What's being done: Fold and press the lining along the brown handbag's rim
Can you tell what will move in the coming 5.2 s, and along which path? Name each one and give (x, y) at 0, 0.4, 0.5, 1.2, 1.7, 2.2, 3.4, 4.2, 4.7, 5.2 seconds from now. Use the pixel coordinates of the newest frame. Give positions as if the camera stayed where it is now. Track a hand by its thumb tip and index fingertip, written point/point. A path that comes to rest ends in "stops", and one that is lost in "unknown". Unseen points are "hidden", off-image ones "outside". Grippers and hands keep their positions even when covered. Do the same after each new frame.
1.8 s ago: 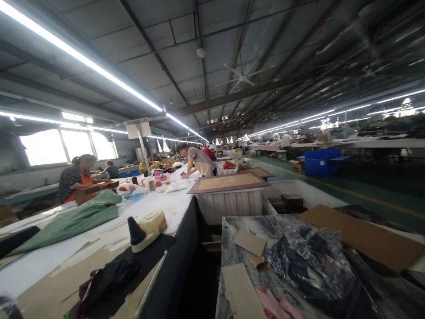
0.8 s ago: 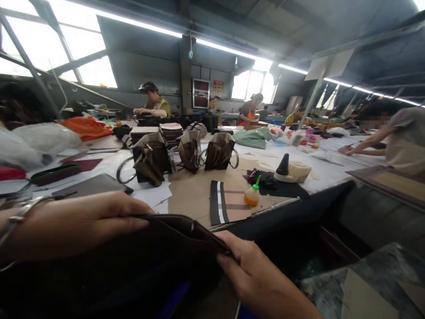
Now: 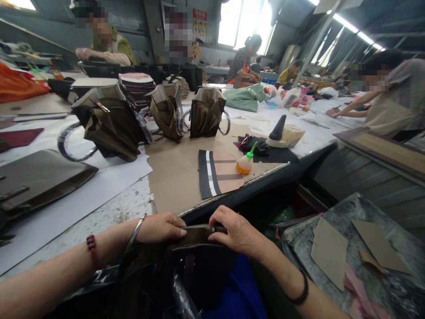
brown handbag with olive lining and plastic-wrapped handles: (176, 275) (175, 273) (173, 272) (161, 276) (156, 277) stops
left hand: (193, 236)/(180, 244) (186, 231)/(178, 241) (185, 232)/(178, 241) (165, 240)/(170, 242) (158, 230)/(160, 240) (161, 231)/(162, 240) (161, 236)/(163, 244) (161, 237)/(158, 247) (162, 239)/(163, 247) (162, 241)/(160, 249)
right hand: (211, 240)/(211, 228) (203, 230)/(208, 228) (203, 227)/(207, 227) (193, 229)/(200, 228) (185, 230)/(190, 226) (180, 239)/(184, 242) (176, 239)/(174, 243) (181, 229)/(187, 233) (182, 227)/(189, 229) (186, 226)/(190, 227)

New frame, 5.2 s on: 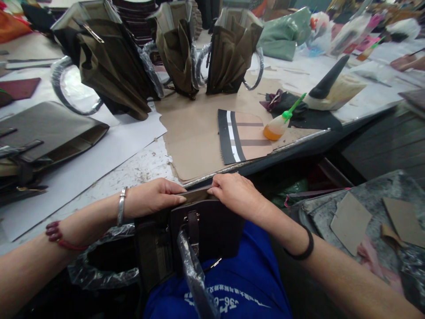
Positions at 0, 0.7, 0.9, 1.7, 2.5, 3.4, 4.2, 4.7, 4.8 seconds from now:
left hand: (190, 203)/(188, 210) (183, 201)/(191, 200) (183, 203)/(194, 198) (177, 206)/(189, 199) (179, 195)/(184, 199) (183, 196)/(186, 204) (185, 193)/(176, 206) (183, 195)/(183, 204) (182, 197)/(183, 205)
right hand: (211, 190)/(215, 191) (209, 192)/(215, 197) (210, 190)/(215, 194) (206, 187)/(212, 188) (200, 199)/(198, 201) (202, 190)/(206, 196) stops

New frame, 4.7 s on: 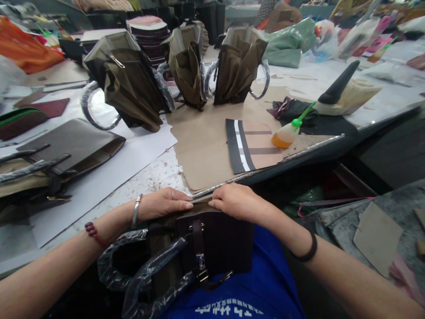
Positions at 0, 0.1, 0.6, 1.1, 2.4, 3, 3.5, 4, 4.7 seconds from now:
brown handbag with olive lining and plastic-wrapped handles: (198, 245) (197, 246) (197, 246) (197, 247) (203, 235) (142, 217) (169, 207) (168, 207) (166, 205)
left hand: (195, 207)/(195, 216) (195, 209)/(195, 216) (193, 212)/(196, 216) (192, 215)/(197, 215) (169, 210)/(176, 209) (155, 145)/(156, 145) (194, 160)/(190, 160) (196, 164)/(191, 165) (196, 164)/(191, 165)
right hand: (211, 202)/(216, 207) (211, 201)/(216, 205) (210, 200)/(216, 204) (211, 199)/(216, 202) (216, 197)/(220, 199) (189, 197)/(194, 201) (206, 202)/(207, 199) (205, 203)/(208, 206) (200, 201)/(202, 211)

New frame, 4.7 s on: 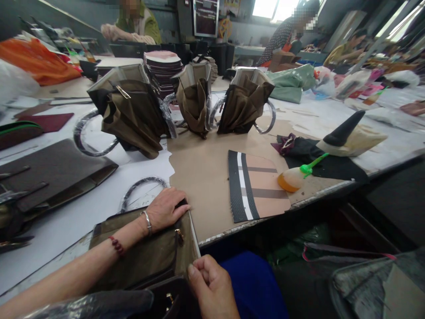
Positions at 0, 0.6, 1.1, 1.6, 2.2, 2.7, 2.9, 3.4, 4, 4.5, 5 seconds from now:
brown handbag with olive lining and plastic-wrapped handles: (145, 269) (149, 266) (155, 264) (157, 261) (167, 297) outside outside (186, 302) (186, 291) (175, 302) (178, 304)
left hand: (190, 206)/(185, 205) (191, 206)/(185, 204) (192, 207)/(186, 205) (192, 206)/(186, 206) (143, 247)/(136, 235) (173, 277)/(177, 262) (174, 277)/(184, 263) (182, 260)/(175, 266) (174, 268)/(178, 270) (167, 259)/(166, 268) (168, 273)/(172, 274)
right hand: (189, 266)/(190, 280) (197, 268)/(195, 285) (200, 270)/(198, 282) (202, 272)/(200, 283) (219, 268)/(217, 280) (228, 279)/(230, 290) (222, 274)/(224, 283) (235, 266)/(234, 274) (230, 252)/(234, 241) (219, 281)/(218, 274) (223, 260)/(227, 266)

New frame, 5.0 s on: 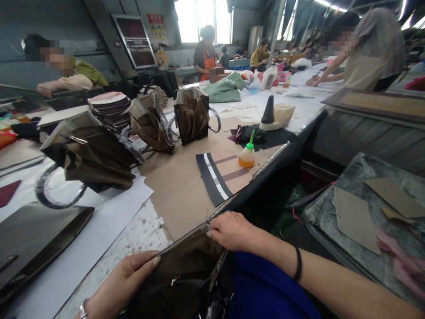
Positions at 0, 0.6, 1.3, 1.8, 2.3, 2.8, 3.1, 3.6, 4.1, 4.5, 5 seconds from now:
brown handbag with olive lining and plastic-wrapped handles: (183, 279) (181, 274) (181, 278) (173, 289) (179, 284) (181, 282) (181, 282) (180, 282) (180, 280) (181, 279) (184, 279)
left hand: (166, 259)/(173, 264) (165, 262)/(175, 261) (164, 260)/(171, 265) (162, 253)/(163, 263) (161, 256)/(167, 260) (160, 253)/(171, 239) (172, 277)/(189, 251) (171, 278)/(188, 254) (171, 271)/(183, 247) (172, 267)/(177, 241) (171, 266)/(175, 242)
right hand: (209, 233)/(216, 238) (209, 226)/(208, 218) (205, 225)/(205, 223) (204, 224)/(205, 223) (208, 226)/(208, 227) (206, 223)/(207, 225) stops

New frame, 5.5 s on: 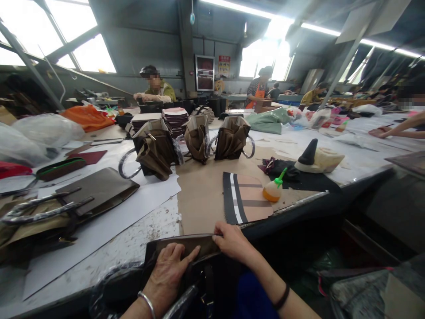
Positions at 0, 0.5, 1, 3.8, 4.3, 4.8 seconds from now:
brown handbag with olive lining and plastic-wrapped handles: (186, 277) (186, 276) (185, 276) hidden hidden (210, 282)
left hand: (178, 264)/(200, 247) (181, 254)/(193, 240) (178, 254)/(188, 236) unknown

